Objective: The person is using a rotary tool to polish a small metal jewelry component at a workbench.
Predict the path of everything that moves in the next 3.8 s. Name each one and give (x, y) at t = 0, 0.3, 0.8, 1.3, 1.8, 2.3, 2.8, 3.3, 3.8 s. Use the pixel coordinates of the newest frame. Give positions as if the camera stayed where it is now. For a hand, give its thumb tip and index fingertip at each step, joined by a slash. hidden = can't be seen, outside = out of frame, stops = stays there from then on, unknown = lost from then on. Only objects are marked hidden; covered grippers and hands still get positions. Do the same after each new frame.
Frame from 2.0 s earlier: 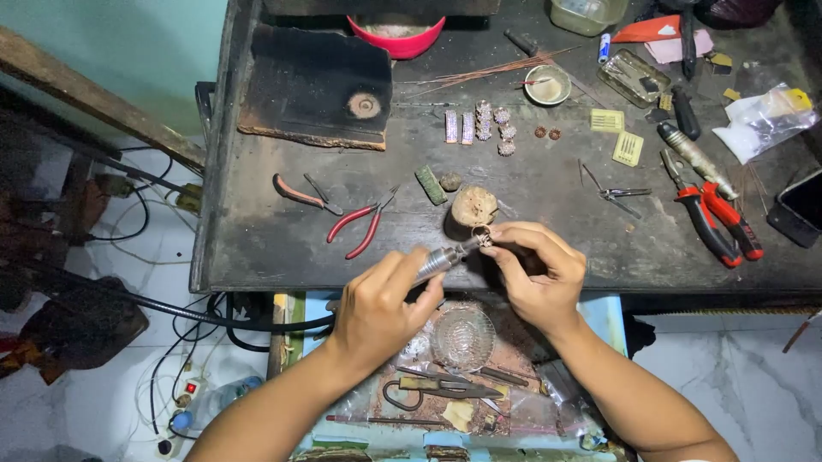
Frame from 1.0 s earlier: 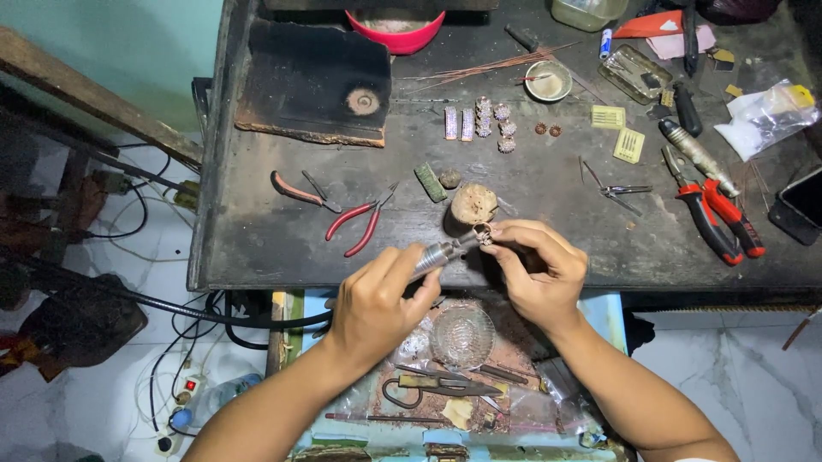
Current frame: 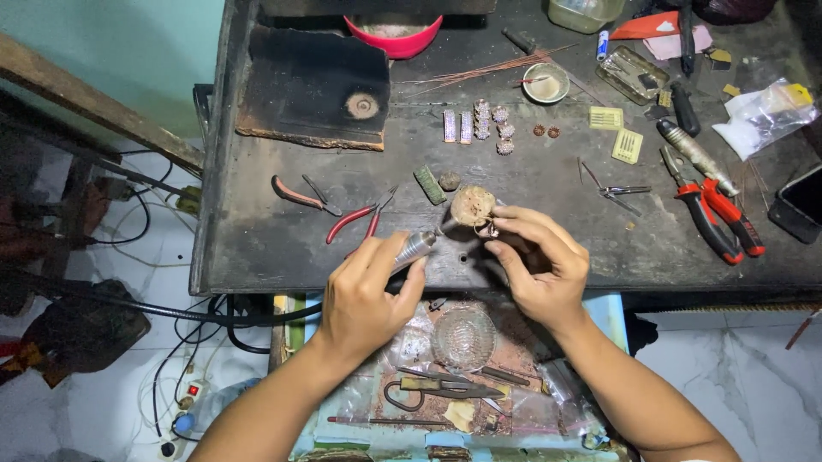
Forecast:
silver rotary tool handpiece: (410, 249) (433, 260) (434, 264) (431, 267) (411, 254) (423, 261) (431, 271) stops
small metal ring: (487, 228) (483, 237) (480, 240) (478, 244) stops
left hand: (421, 257)/(412, 240) (436, 274)/(428, 251) (435, 276)/(426, 256) (433, 277)/(424, 259) (416, 264)/(405, 249) (426, 271)/(417, 256) (435, 280)/(424, 264) stops
right hand: (487, 234)/(496, 224) (487, 238)/(495, 233) (487, 240)/(490, 237) (484, 243)/(487, 241) (486, 243)/(485, 239) (477, 252)/(483, 235) (475, 254)/(481, 236) (475, 253)/(480, 241) (477, 255)/(483, 243)

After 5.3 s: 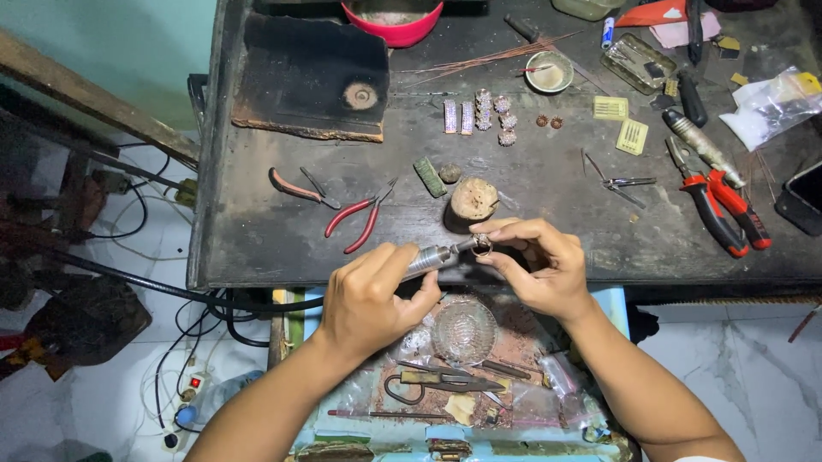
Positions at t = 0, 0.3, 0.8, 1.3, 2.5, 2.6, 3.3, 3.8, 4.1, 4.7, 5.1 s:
right hand: (480, 253)/(492, 239) (487, 252)/(497, 240) (489, 255)/(501, 243) (486, 254)/(496, 237) (489, 242)/(496, 240) (489, 242)/(496, 240) (505, 233)/(509, 218) (483, 234)/(494, 228) (487, 237)/(496, 238) stops

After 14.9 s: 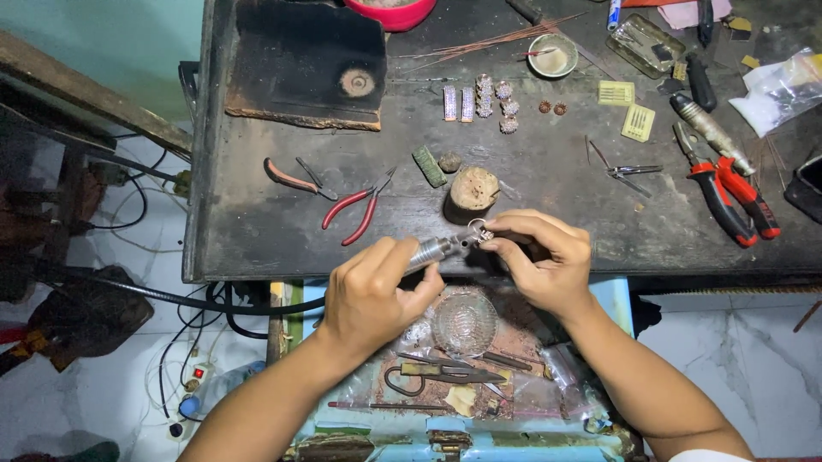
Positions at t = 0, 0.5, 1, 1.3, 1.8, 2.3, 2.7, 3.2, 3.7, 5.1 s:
silver rotary tool handpiece: (429, 250) (412, 241) (436, 257) (437, 257) (435, 255) (430, 251) (431, 251) (429, 251) (416, 244) (421, 246)
left hand: (433, 262)/(418, 251) (418, 251)/(406, 239) (436, 266)/(423, 255) (439, 268)/(425, 255) (438, 266)/(423, 254) (433, 262)/(420, 251) (434, 263)/(423, 253) (432, 261)/(420, 250) (423, 255)/(410, 239) (430, 257)/(416, 245)

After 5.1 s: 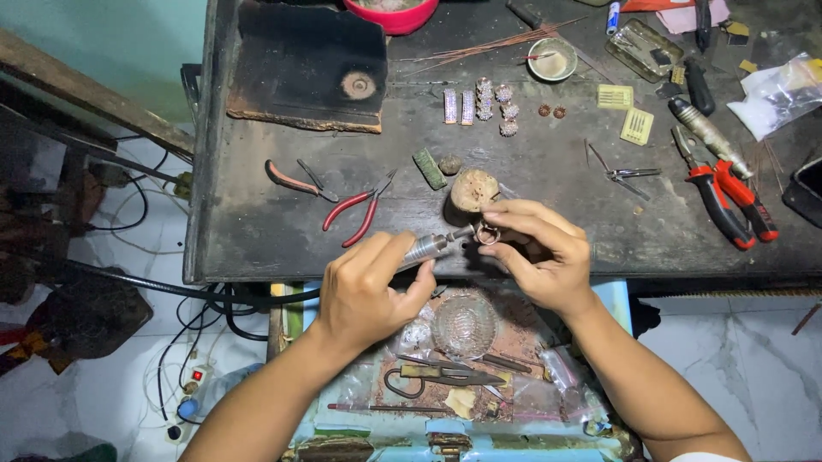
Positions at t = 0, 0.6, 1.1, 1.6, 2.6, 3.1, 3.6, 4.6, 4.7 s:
silver rotary tool handpiece: (421, 248) (430, 253) (430, 254) (432, 256) (433, 261) (436, 261) (434, 259) (418, 247) (418, 248)
right hand: (476, 238)/(485, 216) (480, 241)/(489, 224) (480, 244)/(486, 226) (478, 244)/(484, 229) (478, 245)/(490, 231) (479, 248)/(492, 233) (478, 249)/(491, 237) (476, 241)/(488, 222) (480, 236)/(487, 220)

